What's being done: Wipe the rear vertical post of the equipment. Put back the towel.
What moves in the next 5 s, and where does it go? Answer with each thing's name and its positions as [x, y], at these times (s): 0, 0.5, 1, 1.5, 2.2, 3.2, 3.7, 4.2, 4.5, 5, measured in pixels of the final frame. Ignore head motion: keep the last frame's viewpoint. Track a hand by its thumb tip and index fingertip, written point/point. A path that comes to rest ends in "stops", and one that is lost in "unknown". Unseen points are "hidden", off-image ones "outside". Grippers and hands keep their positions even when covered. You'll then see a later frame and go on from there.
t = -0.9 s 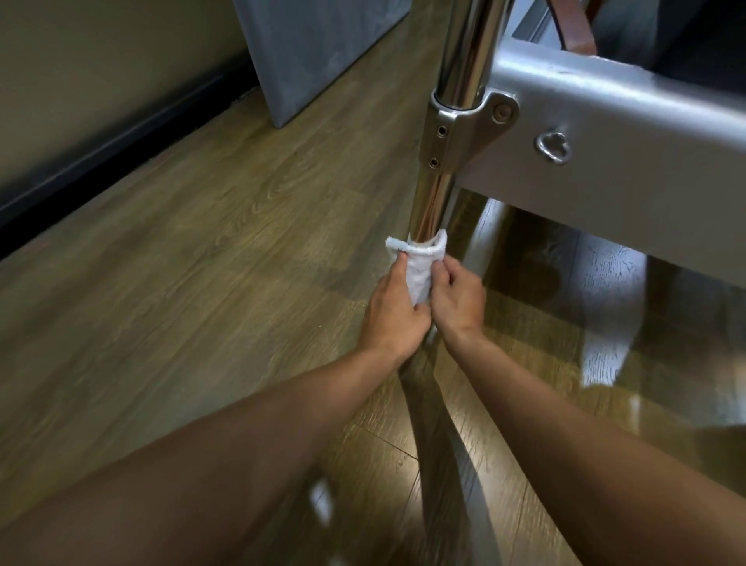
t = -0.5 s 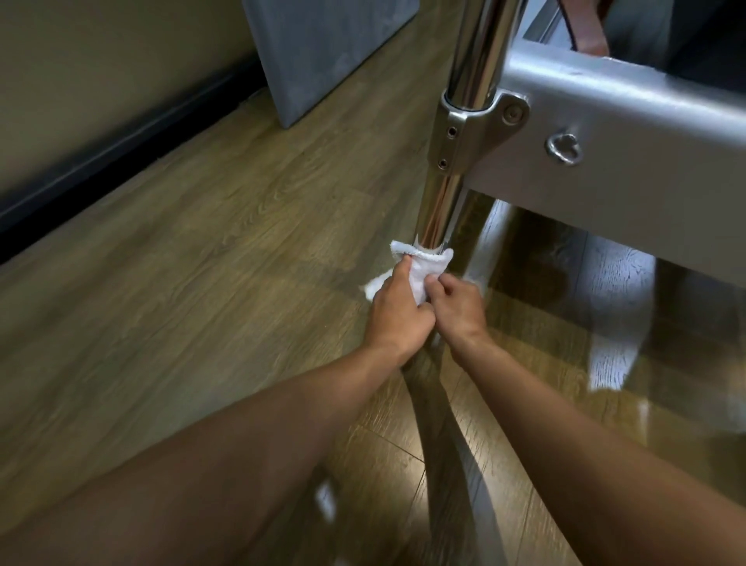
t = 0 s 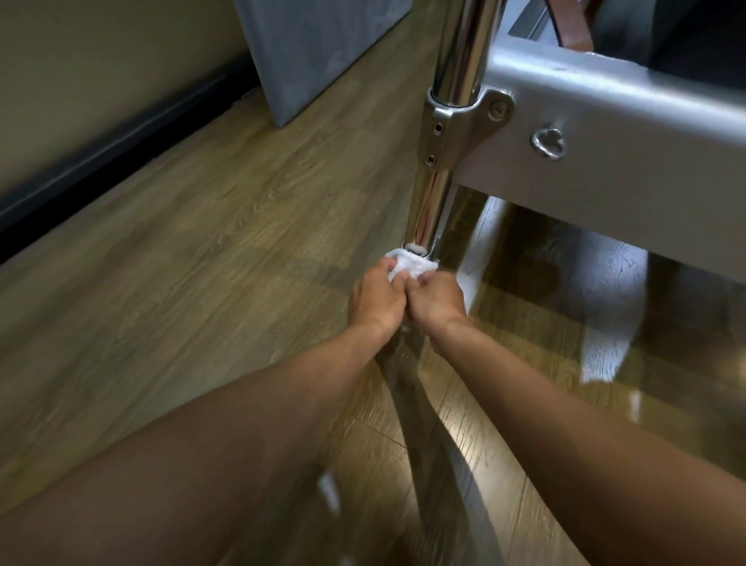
small white towel: [411, 266] [464, 205] hidden hidden hidden hidden hidden hidden hidden outside
left hand: [403, 272]/[397, 261] [487, 156]/[461, 169] unknown
right hand: [411, 276]/[404, 294] [485, 151]/[487, 200] unknown

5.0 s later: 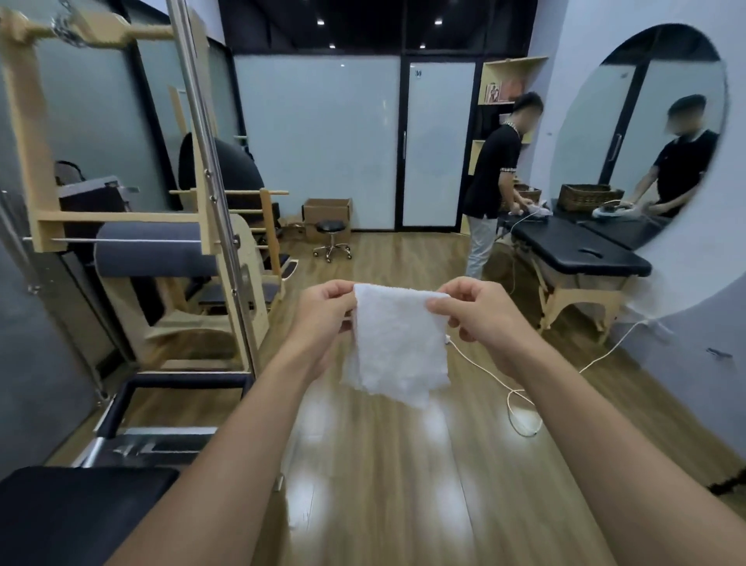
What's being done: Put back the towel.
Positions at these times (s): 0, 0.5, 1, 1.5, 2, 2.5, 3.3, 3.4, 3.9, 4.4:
small white towel: [399, 341] [380, 233] [372, 197] [350, 178] [330, 167] [317, 162] [300, 159] [298, 158] [285, 161] [270, 170]
left hand: [362, 299]/[371, 295] [354, 212]/[359, 226] [361, 193]/[360, 194] [342, 175]/[343, 172] [318, 167]/[324, 163] [310, 159]/[312, 157] [294, 159]/[295, 158] [291, 159]/[293, 157] [280, 159]/[281, 161] [267, 170]/[267, 169]
right hand: [427, 302]/[433, 305] [395, 212]/[398, 213] [379, 180]/[381, 183] [358, 177]/[356, 173] [337, 165]/[335, 162] [325, 160]/[322, 157] [307, 158]/[303, 154] [303, 156]/[301, 153] [291, 160]/[286, 158] [271, 167]/[270, 168]

